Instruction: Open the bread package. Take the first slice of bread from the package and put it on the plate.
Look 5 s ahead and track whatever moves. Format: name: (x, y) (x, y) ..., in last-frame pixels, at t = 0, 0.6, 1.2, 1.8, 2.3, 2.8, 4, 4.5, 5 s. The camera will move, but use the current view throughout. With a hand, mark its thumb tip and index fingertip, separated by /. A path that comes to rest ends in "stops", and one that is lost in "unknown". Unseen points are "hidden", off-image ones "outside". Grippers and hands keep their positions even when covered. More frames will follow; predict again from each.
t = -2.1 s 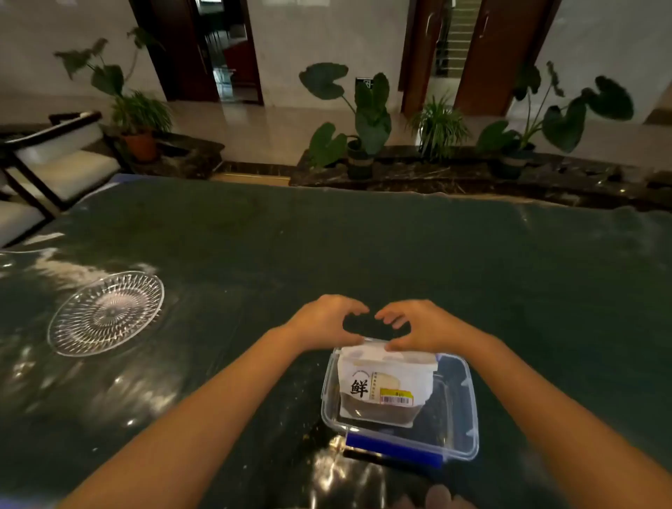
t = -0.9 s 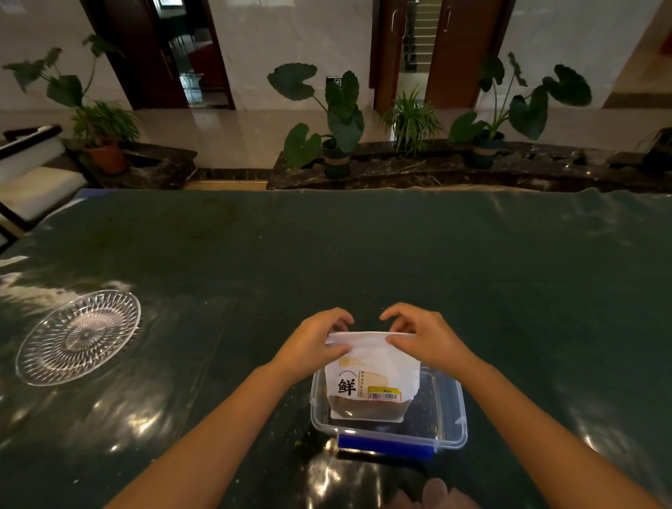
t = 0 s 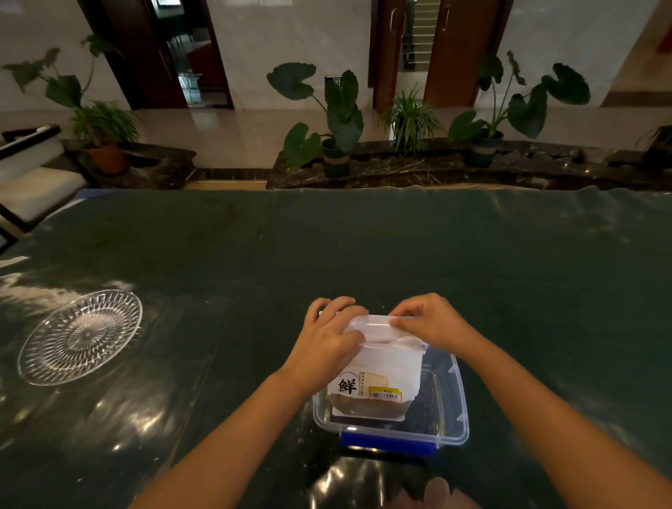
white paper bread bag: (376, 370) (378, 355) (376, 373) (376, 364) (378, 373) (383, 371) (374, 370) stops
bread slice with notched top: hidden (374, 376) (374, 376) (374, 376) (374, 376) (369, 372) (413, 296) (256, 294) (14, 378)
left hand: (362, 353)/(367, 340) (353, 417)/(356, 403) (382, 321)/(346, 336) (332, 343)/(338, 341) (338, 356)/(347, 356) (348, 355)/(354, 351) (375, 302)/(384, 279) (240, 294)/(241, 278) outside/(7, 351)
right hand: (391, 319)/(385, 322) (396, 293)/(392, 281) (394, 365)/(376, 330) (406, 390)/(382, 327) (367, 386)/(353, 363) (359, 369)/(369, 371) (416, 276)/(403, 265) (293, 284)/(285, 248) (63, 352)/(69, 329)

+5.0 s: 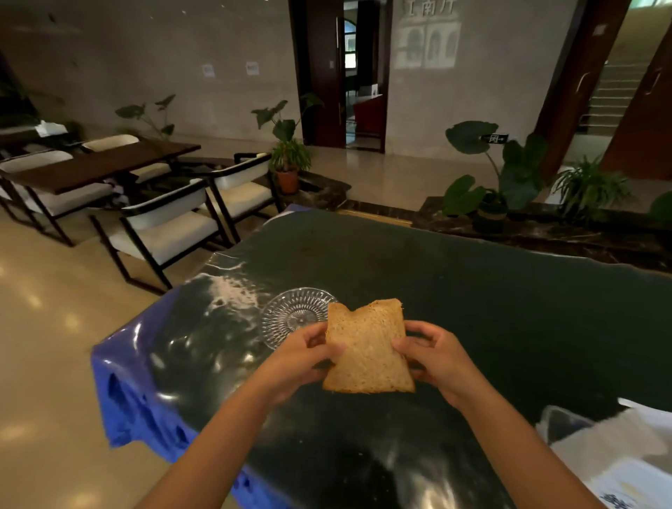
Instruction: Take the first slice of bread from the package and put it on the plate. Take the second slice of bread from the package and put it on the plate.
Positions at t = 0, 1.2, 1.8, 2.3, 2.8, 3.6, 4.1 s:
white paper bread bag: (622, 462) (622, 462) (622, 462) (622, 462) (622, 462) (622, 462) (656, 475)
bread slice with notched top: (368, 348) (309, 304) (314, 311) (309, 301) stops
left hand: (340, 351)/(344, 323) (290, 301)/(299, 289) (294, 305)/(303, 294) (301, 284)/(306, 275) (374, 335)/(378, 319) (630, 408)/(610, 395) outside/(650, 431)
right hand: (387, 339)/(391, 322) (317, 305)/(324, 298) (320, 307)/(322, 305) (325, 289)/(336, 287) (399, 334)/(412, 322) outside outside

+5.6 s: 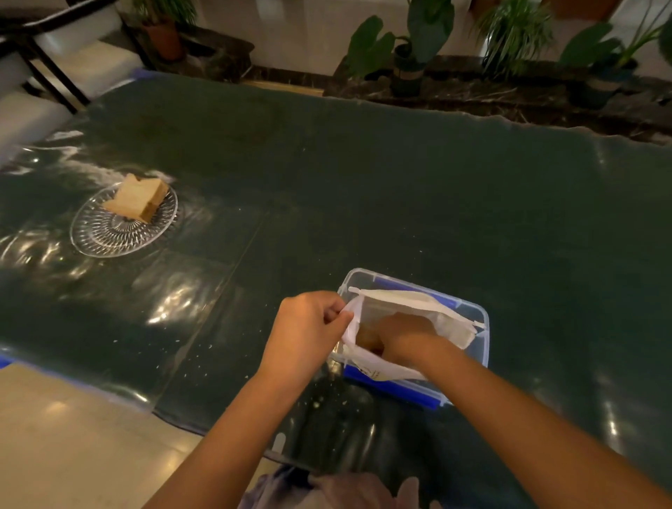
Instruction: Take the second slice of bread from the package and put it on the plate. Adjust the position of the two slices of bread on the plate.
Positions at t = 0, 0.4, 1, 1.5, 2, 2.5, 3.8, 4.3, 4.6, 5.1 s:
white paper bread bag: (399, 334) (401, 339) (397, 321) (388, 310) (388, 310) (388, 310) hidden hidden hidden hidden
square bread slice: (370, 339) (375, 342) (372, 311) (432, 227) (403, 177) (134, 199) (104, 204) (117, 205) (123, 209) (123, 203)
left hand: (351, 313)/(353, 323) (353, 319)/(354, 329) (350, 292)/(349, 301) (409, 228)/(426, 185) (371, 159)/(377, 139) (105, 185)/(100, 169) (86, 191)/(94, 181) (108, 196)/(114, 184) (114, 197)/(123, 195) (120, 195)/(125, 186)
right hand: (366, 347)/(373, 331) (375, 346)/(378, 337) (388, 298)/(391, 303) (446, 207)/(427, 201) (443, 169)/(449, 118) (164, 190)/(188, 136) (120, 202)/(140, 191) (132, 200)/(148, 191) (134, 203)/(147, 197) (137, 198)/(141, 184)

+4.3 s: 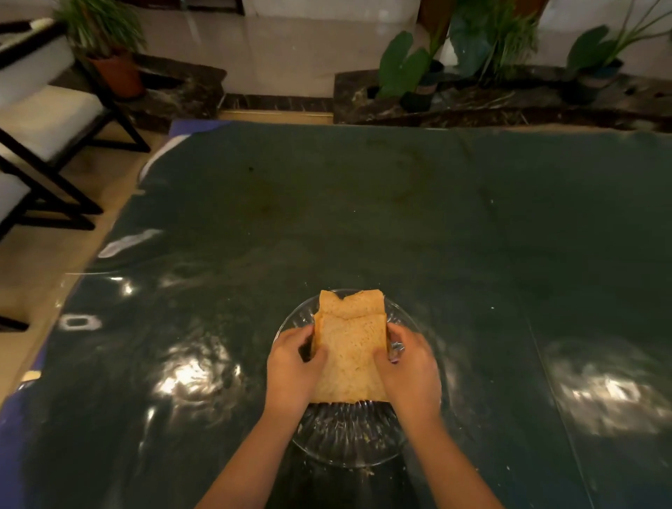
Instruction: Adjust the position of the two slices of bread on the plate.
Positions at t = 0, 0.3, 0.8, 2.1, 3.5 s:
square bread slice: (350, 358) (349, 360) (349, 351) (351, 375) (351, 412)
left hand: (325, 347)/(323, 322) (328, 343)/(330, 332) (330, 335)/(333, 320) (327, 360)/(320, 337) (321, 392)/(316, 367)
right hand: (375, 345)/(385, 321) (370, 347)/(373, 328) (369, 337)/(369, 312) (374, 363)/(387, 341) (379, 398)/(379, 376)

